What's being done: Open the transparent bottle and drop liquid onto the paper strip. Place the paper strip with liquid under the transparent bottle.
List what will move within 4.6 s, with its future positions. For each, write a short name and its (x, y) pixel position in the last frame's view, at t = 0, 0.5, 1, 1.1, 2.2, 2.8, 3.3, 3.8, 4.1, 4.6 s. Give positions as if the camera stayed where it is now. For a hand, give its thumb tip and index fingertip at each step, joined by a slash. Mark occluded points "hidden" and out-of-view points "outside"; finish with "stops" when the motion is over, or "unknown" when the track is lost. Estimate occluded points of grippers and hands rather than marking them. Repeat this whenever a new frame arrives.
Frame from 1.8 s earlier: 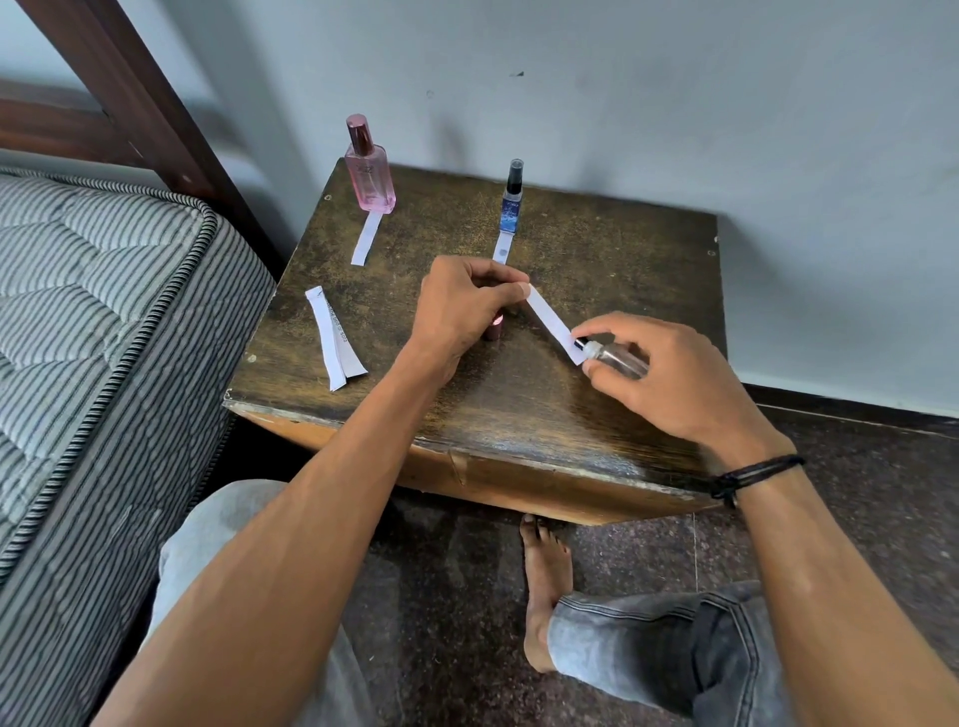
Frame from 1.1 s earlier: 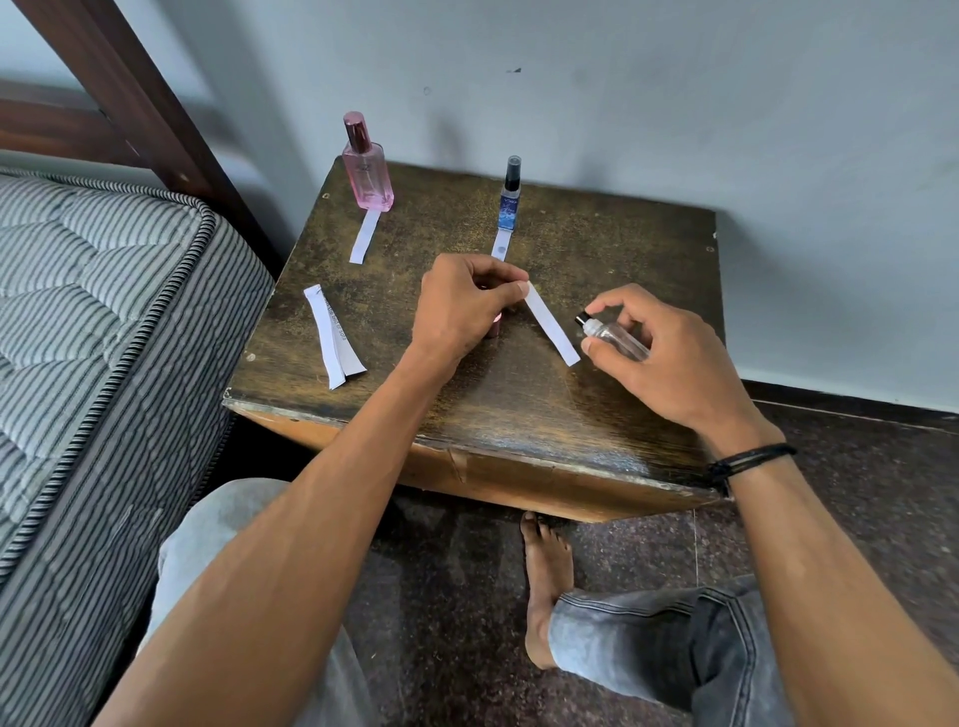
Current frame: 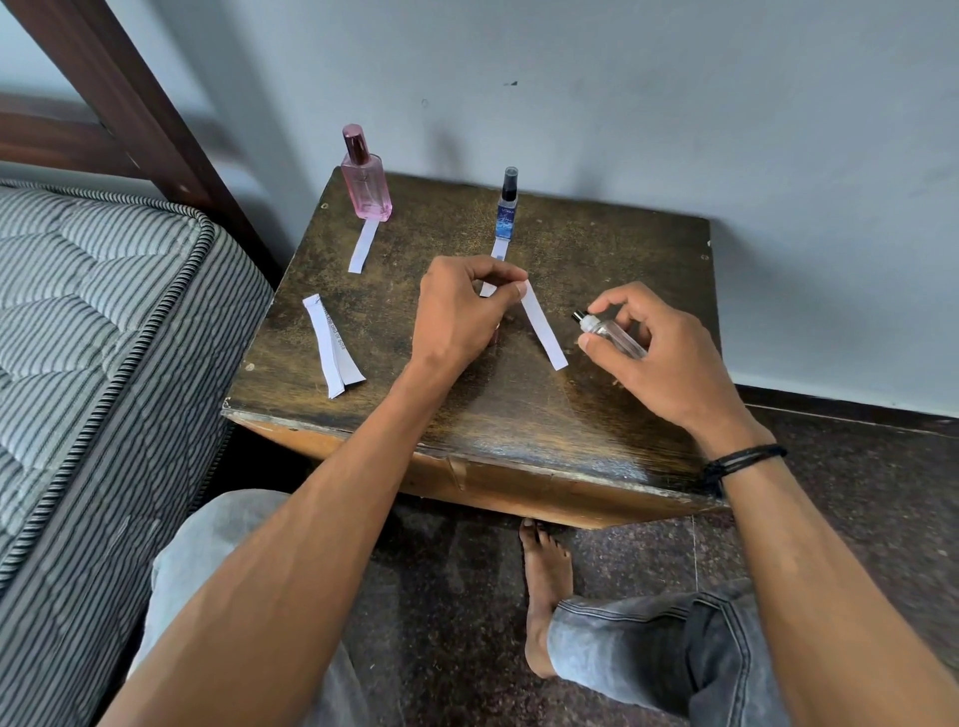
clear glass bottle: (614, 336) (610, 320) (555, 305) (529, 320) (491, 341) (496, 346) (494, 348) (492, 343) (480, 333) (480, 333)
metallic pink bottle cap: (492, 327) (492, 327) (484, 289) (468, 256) (485, 291) (502, 307) (504, 310) (501, 307) (485, 297) (483, 297)
white paper strip: (544, 327) (531, 337) (531, 337) (531, 337) (531, 337) (531, 337) (537, 336) (524, 346) (529, 327) (562, 292)
left hand: (520, 286)/(521, 281) (514, 260)/(504, 271) (485, 306)/(488, 278) (466, 269)/(471, 242) (482, 306)/(493, 274) (497, 321)/(507, 286) (499, 332)/(510, 291) (492, 337)/(502, 295) (481, 328)/(492, 287) (481, 336)/(496, 282)
right hand: (583, 338)/(594, 312) (588, 301)/(596, 281) (545, 292)/(554, 259) (520, 308)/(529, 273) (478, 324)/(491, 296) (511, 330)/(524, 290) (517, 300)/(511, 290) (519, 304)/(524, 300) (541, 282)/(542, 281) (572, 254)/(573, 239)

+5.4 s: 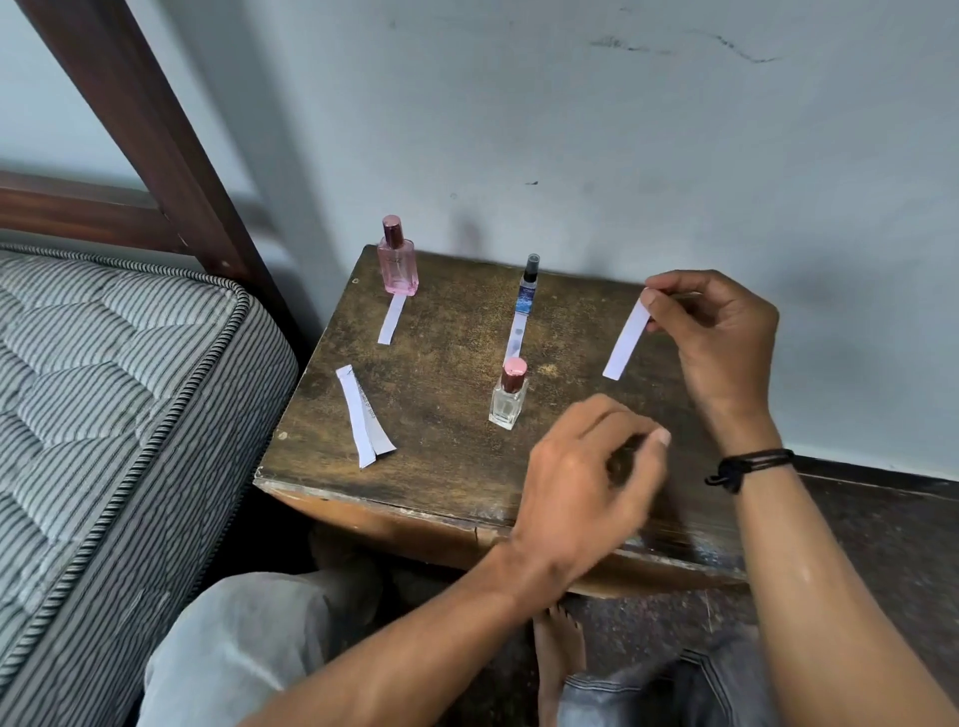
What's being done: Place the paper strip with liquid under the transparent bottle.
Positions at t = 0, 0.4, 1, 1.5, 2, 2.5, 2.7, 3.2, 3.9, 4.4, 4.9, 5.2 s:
white paper strip: (628, 336) (648, 341) (648, 356) (648, 359) (661, 380) (666, 381) (665, 380) (668, 372) stops
left hand: (653, 427)/(652, 435) (610, 422)/(604, 379) (628, 404)/(646, 404) (630, 407)/(645, 406) (618, 417)/(619, 416) (651, 440)/(649, 409) (649, 437)/(649, 411) (662, 429)/(650, 397) (667, 423)/(649, 389) (672, 426)/(653, 389) (677, 427)/(659, 390) (685, 414)/(685, 399)
right hand: (645, 295)/(649, 287) (667, 297)/(673, 289) (663, 309)/(671, 301) (658, 319)/(665, 309) (670, 349)/(673, 336) (668, 351)/(667, 341) (667, 351)/(664, 342) (667, 345)/(663, 338) (662, 333)/(659, 328) (663, 330)/(659, 328) (681, 321)/(678, 319) (680, 316)/(676, 315)

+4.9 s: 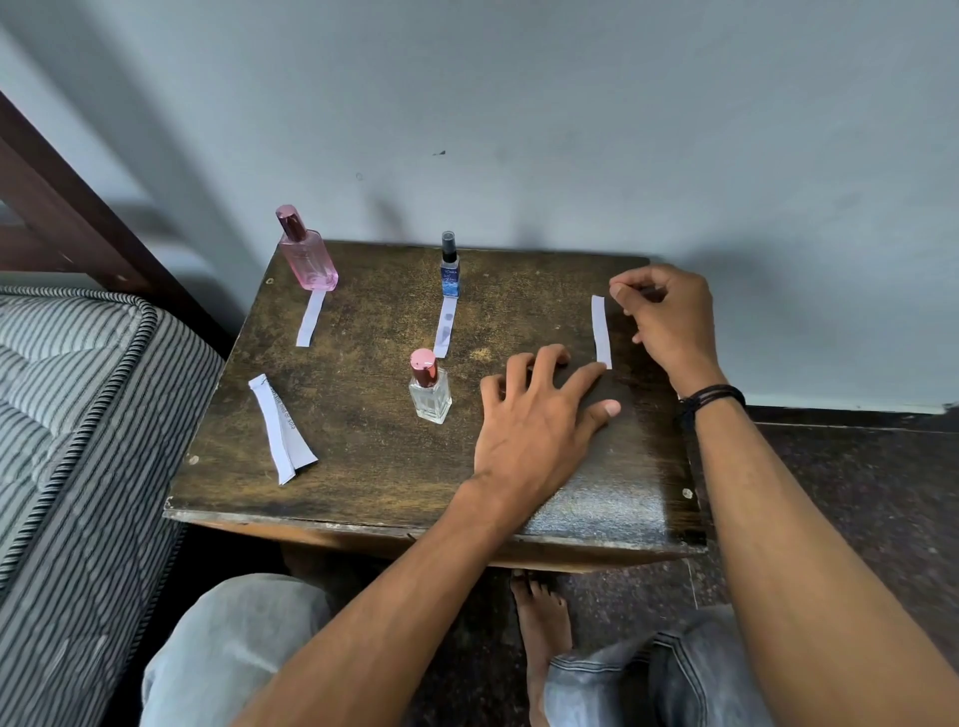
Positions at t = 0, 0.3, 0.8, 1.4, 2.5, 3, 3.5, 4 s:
clear glass bottle: (430, 397) (430, 397) (430, 397) (433, 393) (552, 303) (603, 267) (605, 275) (604, 276)
metallic pink bottle cap: (424, 366) (424, 366) (424, 366) (437, 358) (568, 260) (613, 232) (617, 241) (616, 243)
left hand: (613, 400)/(596, 363) (611, 388)/(611, 372) (319, 319)/(333, 285) (415, 418)/(419, 385) (544, 322)/(530, 292) (589, 283)/(583, 269) (591, 290)/(589, 273) (591, 290)/(589, 273)
right hand: (616, 286)/(612, 284) (612, 282)/(607, 281) (491, 366)/(479, 352) (440, 414)/(435, 394) (546, 320)/(547, 284) (596, 289)/(601, 245) (600, 293)/(608, 252) (598, 294)/(606, 253)

